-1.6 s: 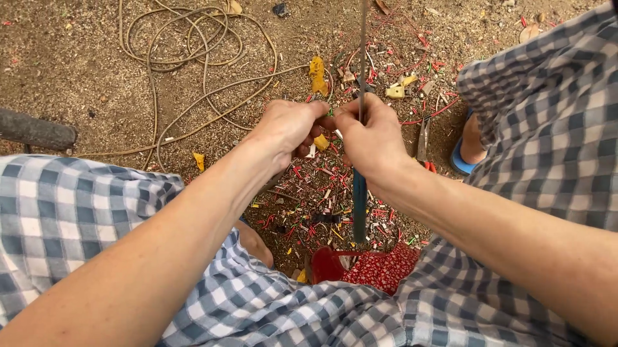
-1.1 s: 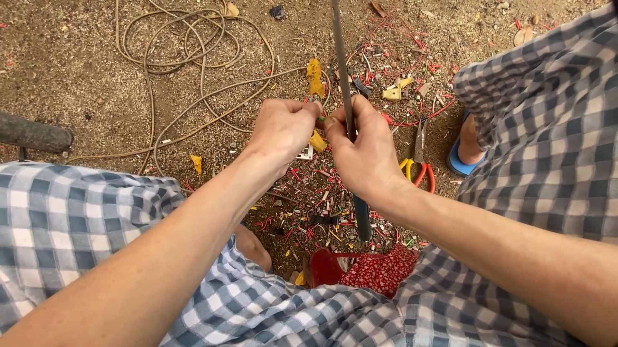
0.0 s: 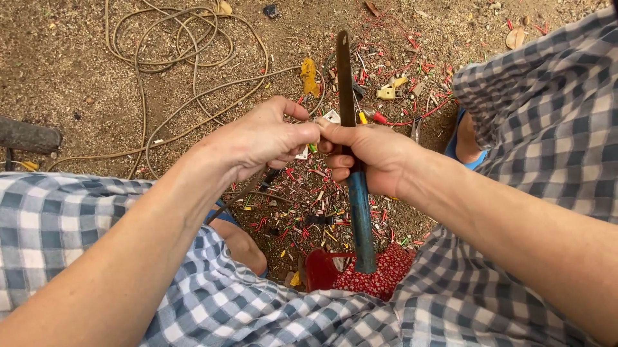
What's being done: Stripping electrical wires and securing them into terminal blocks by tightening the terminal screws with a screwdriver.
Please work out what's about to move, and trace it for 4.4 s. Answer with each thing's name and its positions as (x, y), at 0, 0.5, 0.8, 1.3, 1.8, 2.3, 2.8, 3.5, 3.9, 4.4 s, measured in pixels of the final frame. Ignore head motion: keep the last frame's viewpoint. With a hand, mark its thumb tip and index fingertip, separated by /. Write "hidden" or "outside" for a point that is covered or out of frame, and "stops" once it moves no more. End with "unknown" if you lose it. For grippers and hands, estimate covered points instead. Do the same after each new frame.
knife with blue handle: (353, 154) (352, 159) (353, 161) (355, 157) (353, 162) (355, 159) (358, 150) (356, 143) (352, 143) (353, 135)
grey cable with red and green wires: (311, 145) (309, 149) (306, 151) (310, 150) (304, 156) (305, 156) (310, 157) (312, 156) (309, 149) (310, 135)
left hand: (322, 134)/(303, 121) (320, 140)/(298, 119) (326, 132)/(304, 119) (321, 141)/(306, 128) (319, 144)/(311, 145) (312, 140)/(309, 139) (315, 141)/(309, 145) (312, 140)/(310, 146) (306, 130)/(309, 138) (305, 116)/(308, 122)
right hand: (317, 118)/(322, 135) (311, 129)/(319, 144) (317, 121)/(322, 139) (319, 130)/(328, 143) (318, 129)/(326, 147) (319, 125)/(323, 141) (321, 128)/(328, 138) (326, 134)/(329, 136) (321, 125)/(321, 123) (325, 117)/(323, 113)

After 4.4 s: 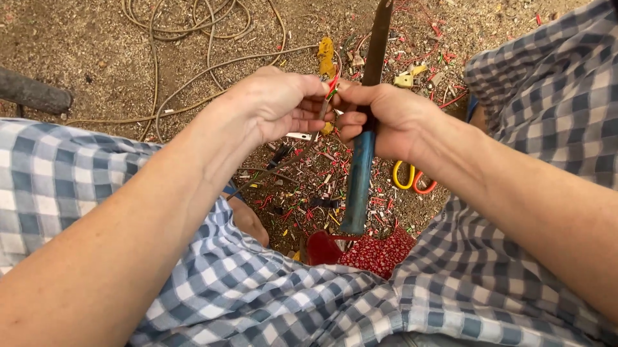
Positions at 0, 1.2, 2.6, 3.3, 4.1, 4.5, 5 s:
knife with blue handle: (369, 111) (373, 104) (362, 129) (358, 130) (359, 127) (360, 125) (352, 116)
grey cable with red and green wires: (324, 108) (327, 89) (304, 52) (302, 55) (306, 53) (308, 54) (305, 59)
left hand: (321, 87)/(324, 94) (325, 100)/(329, 85) (292, 52)/(307, 60) (290, 56)/(305, 68) (292, 58)/(304, 63) (295, 59)/(302, 70) (295, 58)/(308, 78)
right hand: (342, 90)/(340, 86) (346, 74)/(347, 80) (325, 68)/(313, 47) (323, 71)/(309, 50) (326, 62)/(308, 48) (324, 62)/(311, 62) (321, 68)/(316, 74)

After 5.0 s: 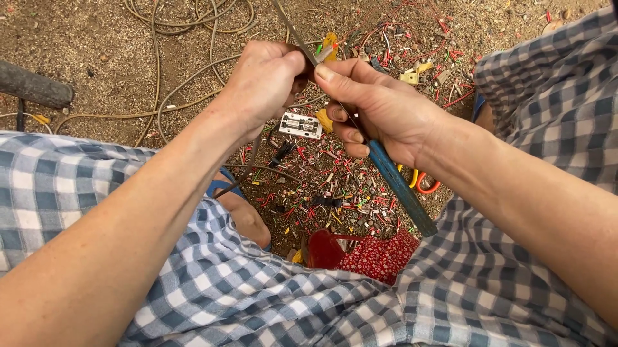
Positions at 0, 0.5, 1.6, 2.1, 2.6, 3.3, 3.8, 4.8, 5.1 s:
knife with blue handle: (357, 121) (357, 122) (356, 119) (356, 115) (365, 126) (358, 112) (358, 113) (361, 112) (382, 106)
grey cable with red and green wires: (311, 64) (312, 72) (306, 62) (311, 58) (315, 58) (316, 53) (314, 58) (311, 46) (306, 46)
left hand: (301, 62)/(313, 81) (306, 66)/(303, 85) (299, 59)/(317, 71) (302, 55)/(318, 72) (306, 67)/(317, 84) (312, 60)/(324, 75) (314, 54)/(330, 68) (309, 53)/(319, 63) (309, 52)/(317, 71)
right hand: (326, 73)/(321, 78) (325, 73)/(331, 85) (319, 80)/(320, 31) (324, 71)/(316, 36) (330, 67)/(316, 45) (329, 61)/(317, 42) (326, 62)/(316, 44) (330, 71)/(316, 44) (352, 45)/(336, 25)

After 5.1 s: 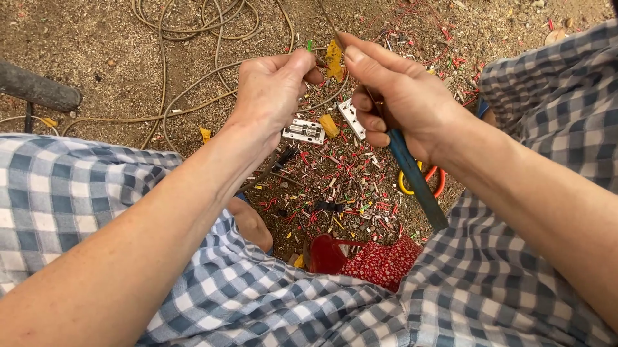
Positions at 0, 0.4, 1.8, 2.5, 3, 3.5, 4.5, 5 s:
knife with blue handle: (383, 114) (364, 118) (360, 120) (418, 97) (386, 109) (382, 108) (385, 102) (365, 129)
grey cable with red and green wires: (309, 54) (309, 60) (318, 58) (303, 74) (327, 72) (333, 78) (341, 78) (316, 70)
left hand: (311, 60)/(319, 78) (305, 60)/(317, 79) (316, 60)/(327, 72) (309, 56)/(334, 54) (324, 85)/(328, 75) (324, 88)/(332, 94) (336, 88)/(344, 85) (310, 78)/(321, 81)
right hand: (354, 54)/(338, 33) (336, 67)/(319, 47) (336, 66)/(332, 55) (409, 23)/(394, 52) (348, 66)/(351, 73) (347, 64)/(352, 82) (360, 49)/(359, 67) (328, 97)/(325, 51)

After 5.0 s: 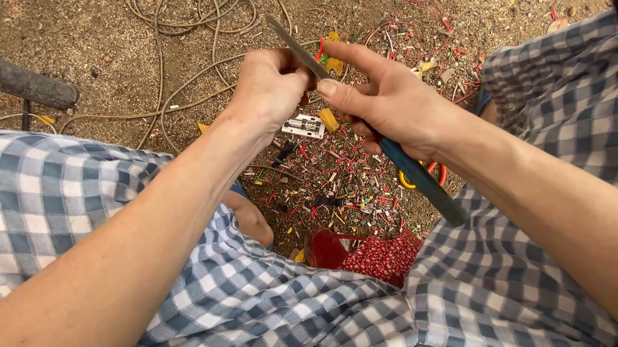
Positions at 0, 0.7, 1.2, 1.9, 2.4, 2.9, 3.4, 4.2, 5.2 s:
knife with blue handle: (365, 123) (376, 135) (456, 59) (375, 107) (375, 104) (375, 111) (382, 106) (404, 84) (398, 82)
grey cable with red and green wires: (315, 64) (317, 66) (312, 83) (325, 70) (330, 71) (323, 70) (325, 78) (331, 85) (334, 82)
left hand: (308, 71)/(320, 74) (307, 85)/(316, 85) (306, 92)/(314, 92) (324, 79)/(327, 80) (331, 79)/(334, 90) (313, 77)/(326, 83) (320, 86)/(329, 92) (330, 90)/(339, 94) (331, 78)/(336, 89)
right hand: (327, 91)/(323, 43) (333, 88)/(318, 67) outside/(440, 4) (344, 73)/(346, 71) (343, 68)/(348, 65) (345, 78)/(340, 69) (348, 66)/(346, 65) (373, 33)/(361, 54) (381, 38)/(387, 53)

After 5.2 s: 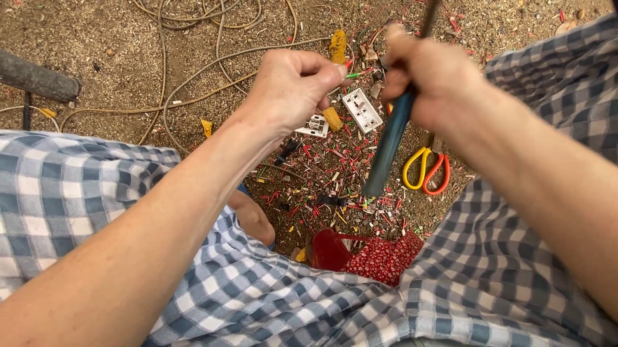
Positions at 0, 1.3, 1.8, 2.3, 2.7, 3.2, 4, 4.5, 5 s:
knife with blue handle: (410, 77) (402, 88) (442, 84) (406, 182) (405, 182) (395, 187) (372, 188) stops
grey cable with red and green wires: (344, 75) (346, 67) (318, 66) (315, 67) (323, 73) (312, 92) (331, 73) outside (322, 233)
left hand: (341, 72)/(345, 82) (341, 70)/(341, 82) (316, 76)/(321, 90) (311, 79)/(326, 66) (322, 82)/(330, 67) (316, 84)/(323, 71) (289, 139)/(294, 105) (82, 39)/(68, 37) (7, 316)/(15, 318)
right hand: (393, 31)/(398, 47) (363, 37)/(359, 54) (433, 44)/(435, 47) (392, 172)/(391, 177) (397, 169)/(400, 177) (395, 171)/(403, 184) (400, 5)/(378, 11) outside outside

